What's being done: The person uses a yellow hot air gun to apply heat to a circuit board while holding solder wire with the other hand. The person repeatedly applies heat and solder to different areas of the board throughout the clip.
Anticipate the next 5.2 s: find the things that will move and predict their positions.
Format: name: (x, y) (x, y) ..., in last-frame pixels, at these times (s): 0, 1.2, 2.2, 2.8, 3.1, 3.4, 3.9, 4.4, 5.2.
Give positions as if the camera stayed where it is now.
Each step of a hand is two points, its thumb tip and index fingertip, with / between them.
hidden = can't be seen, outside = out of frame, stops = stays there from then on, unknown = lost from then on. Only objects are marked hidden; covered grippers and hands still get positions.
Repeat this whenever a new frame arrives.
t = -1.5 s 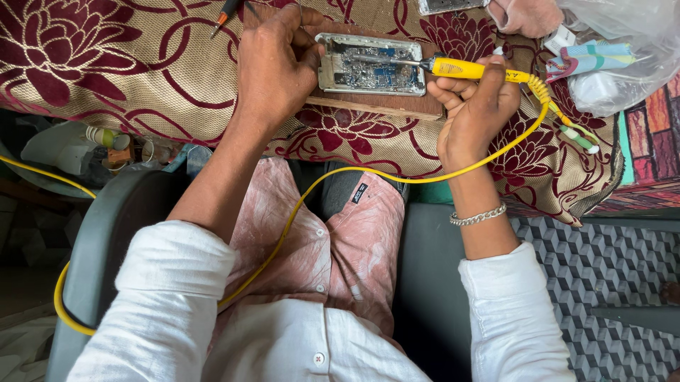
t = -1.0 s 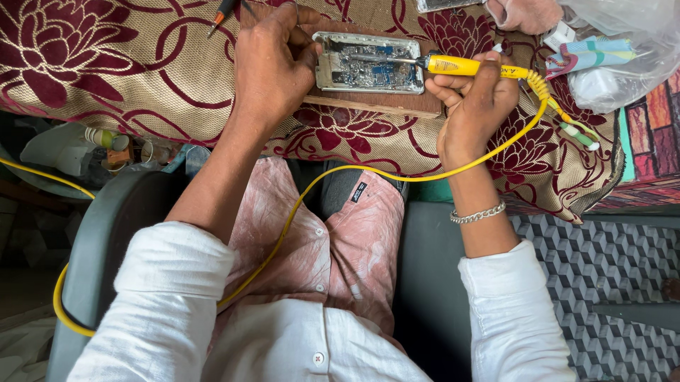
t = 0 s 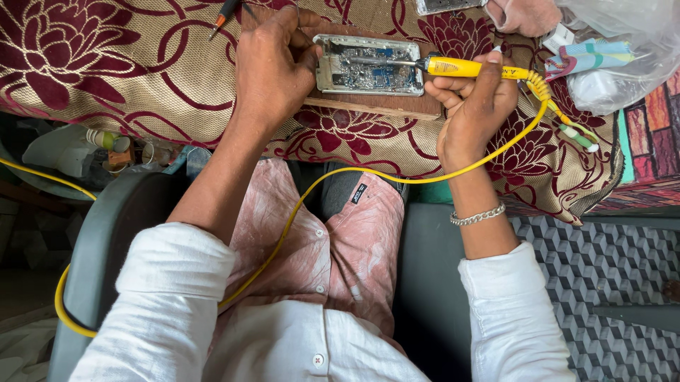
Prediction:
right hand: (497, 57)/(474, 61) (503, 58)/(478, 66) (504, 61)/(478, 67) (499, 61)/(473, 67) (511, 63)/(481, 70) (500, 63)/(472, 70) (500, 64)/(471, 69) (493, 61)/(466, 69) (494, 59)/(469, 66)

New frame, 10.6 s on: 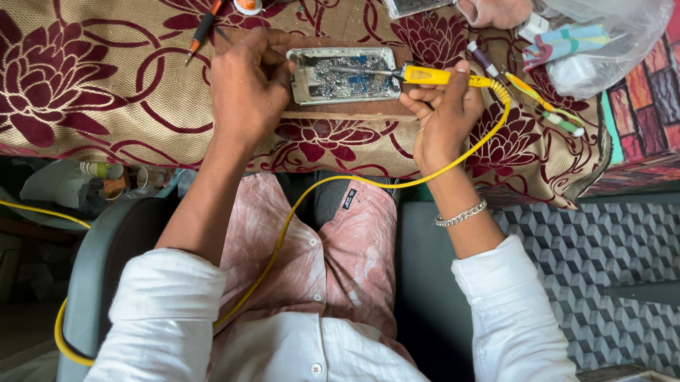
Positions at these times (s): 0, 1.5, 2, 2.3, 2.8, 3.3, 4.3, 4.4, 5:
right hand: (465, 68)/(443, 77) (455, 67)/(427, 82) (458, 68)/(433, 84) (459, 69)/(433, 86) (457, 68)/(430, 86) (464, 68)/(433, 81) (459, 64)/(425, 81) (461, 61)/(430, 78) (460, 49)/(437, 66)

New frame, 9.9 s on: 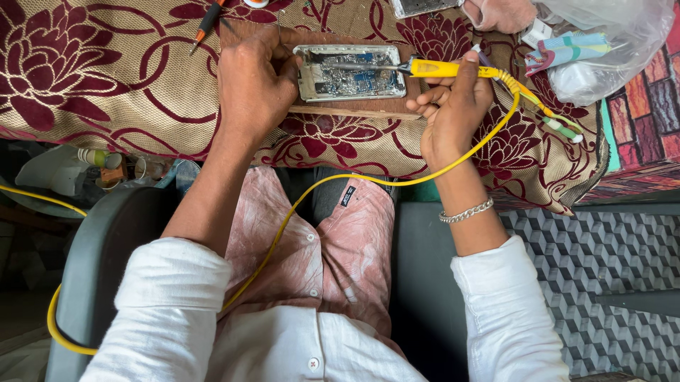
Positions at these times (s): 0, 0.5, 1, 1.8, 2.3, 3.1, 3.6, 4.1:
yellow soldering iron: (437, 69) (440, 70) (447, 78) (447, 79) (444, 83) (443, 83) (442, 83) (443, 76)

